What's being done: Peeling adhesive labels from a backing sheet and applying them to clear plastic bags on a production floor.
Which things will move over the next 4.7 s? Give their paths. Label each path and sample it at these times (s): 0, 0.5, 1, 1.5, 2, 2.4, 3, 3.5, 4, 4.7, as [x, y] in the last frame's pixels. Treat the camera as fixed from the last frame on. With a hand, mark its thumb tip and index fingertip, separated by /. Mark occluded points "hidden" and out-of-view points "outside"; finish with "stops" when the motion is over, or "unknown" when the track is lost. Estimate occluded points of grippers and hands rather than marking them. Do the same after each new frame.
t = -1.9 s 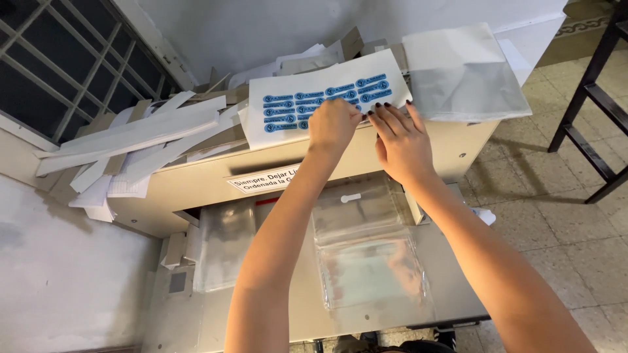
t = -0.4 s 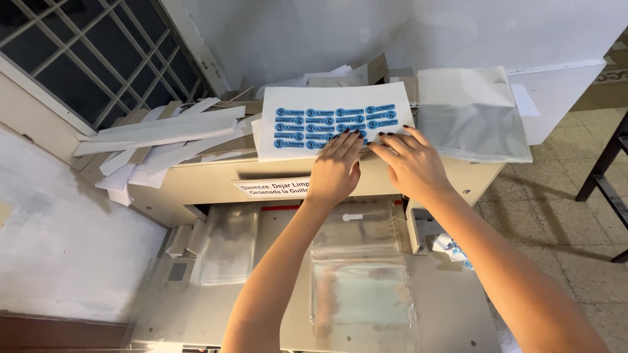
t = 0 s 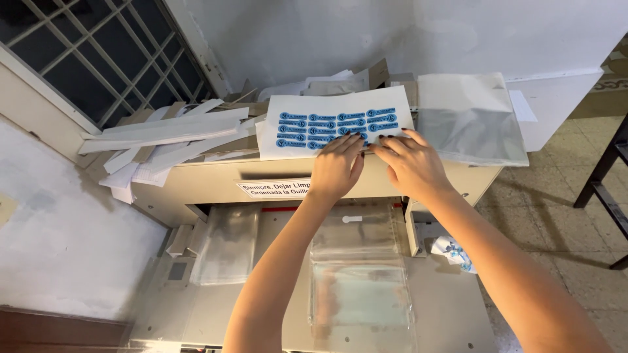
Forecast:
blue adhesive label: hidden [351, 142] [319, 132] [364, 284] [371, 319] [355, 336] [358, 336] [357, 335] stops
left hand: [361, 154]/[364, 141] [359, 147]/[364, 133] [313, 128]/[318, 126] [361, 294]/[363, 293] [341, 335]/[346, 321] [347, 338]/[348, 338] [348, 336]/[347, 338] [350, 335]/[347, 338] [350, 334]/[347, 337] outside/[347, 323]
right hand: [390, 161]/[374, 150] [388, 163]/[368, 143] [383, 164]/[367, 135] [373, 283]/[372, 300] [378, 328]/[374, 326] [365, 340]/[362, 343] [369, 337]/[371, 345] [369, 337]/[370, 348] [369, 335]/[372, 350] [389, 334]/[390, 331]

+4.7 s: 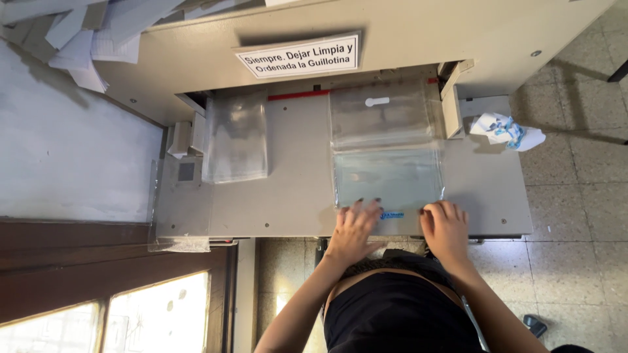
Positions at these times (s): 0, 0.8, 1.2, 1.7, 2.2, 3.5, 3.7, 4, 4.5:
blue adhesive label: [391, 215] [389, 129] [377, 109] [377, 103] [377, 103] hidden hidden hidden hidden
clear plastic bag: [385, 148] [389, 167] [387, 150] [385, 137] [385, 130] [307, 160] [332, 153] [328, 175] [321, 182]
left hand: [385, 244]/[382, 208] [375, 123]/[376, 120] [363, 101]/[363, 99] [390, 150]/[400, 124] [378, 124]/[381, 121] [312, 173]/[313, 192] [341, 187]/[333, 160] [344, 220]/[319, 205] [328, 238]/[325, 233]
right hand: [425, 215]/[426, 212] [439, 174]/[451, 162] [432, 154]/[438, 144] [431, 131]/[439, 124] [434, 144]/[444, 130] [398, 173]/[391, 159] [358, 174]/[360, 151] [376, 153]/[375, 139] [364, 145]/[358, 138]

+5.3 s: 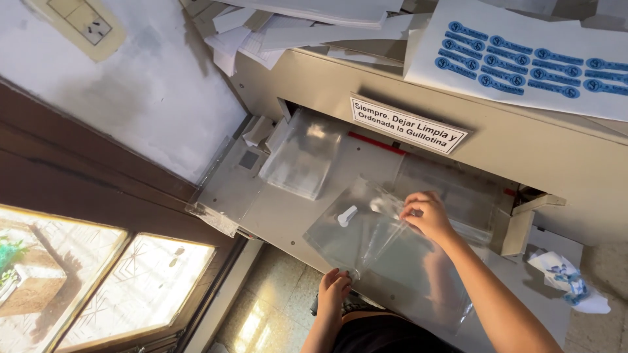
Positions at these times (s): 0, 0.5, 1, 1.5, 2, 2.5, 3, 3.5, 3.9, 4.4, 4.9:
blue adhesive label: hidden [371, 262] [370, 251] [374, 252] [403, 278] [400, 273] [376, 267] [340, 230] [337, 232] [351, 186] [354, 178]
clear plastic bag: [357, 229] [357, 229] [362, 228] [369, 229] [402, 256] [399, 266] [375, 243] [372, 228] [385, 240] [408, 210] [409, 200]
stack of folded clear plastic bags: [304, 155] [304, 155] [304, 155] [304, 155] [304, 155] [304, 155] [304, 155] [304, 155] [304, 155] [305, 152] [323, 173]
left hand: [346, 279]/[339, 269] [308, 239]/[303, 228] [323, 228]/[324, 231] [342, 243]/[351, 235] [367, 286]/[380, 287] [346, 287]/[338, 284] [340, 277]/[349, 270] [346, 253]/[347, 243] [334, 262]/[345, 250] [330, 192]/[319, 167] [339, 181]/[337, 172]
right hand: [404, 216]/[401, 218] [413, 227]/[403, 223] [406, 220]/[403, 217] [403, 218]/[402, 204] [432, 209]/[425, 208] [397, 220]/[392, 219] [420, 219]/[417, 203] [397, 262]/[406, 242] [450, 250]/[438, 246] [443, 205]/[445, 203] [434, 191]/[440, 199]

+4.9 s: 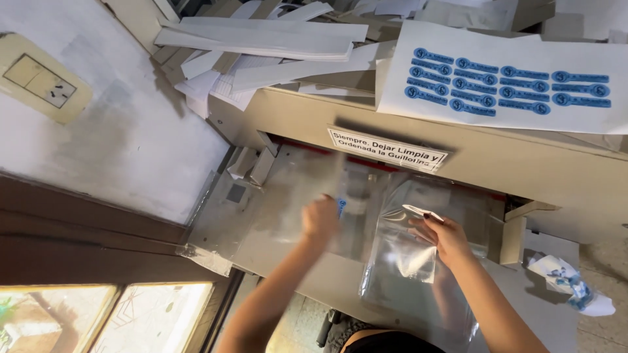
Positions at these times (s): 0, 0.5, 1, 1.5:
clear plastic bag: [397, 224] [411, 215] [364, 217] [317, 200]
stack of folded clear plastic bags: [309, 201] [354, 212] [354, 216] [313, 201]
left hand: [325, 210]/[323, 200] [388, 240]/[374, 223] [330, 192]/[324, 200] [295, 208]/[297, 209]
right hand: [420, 212]/[428, 220] [436, 199]/[430, 204] [370, 209]/[379, 205] [328, 205]/[331, 203]

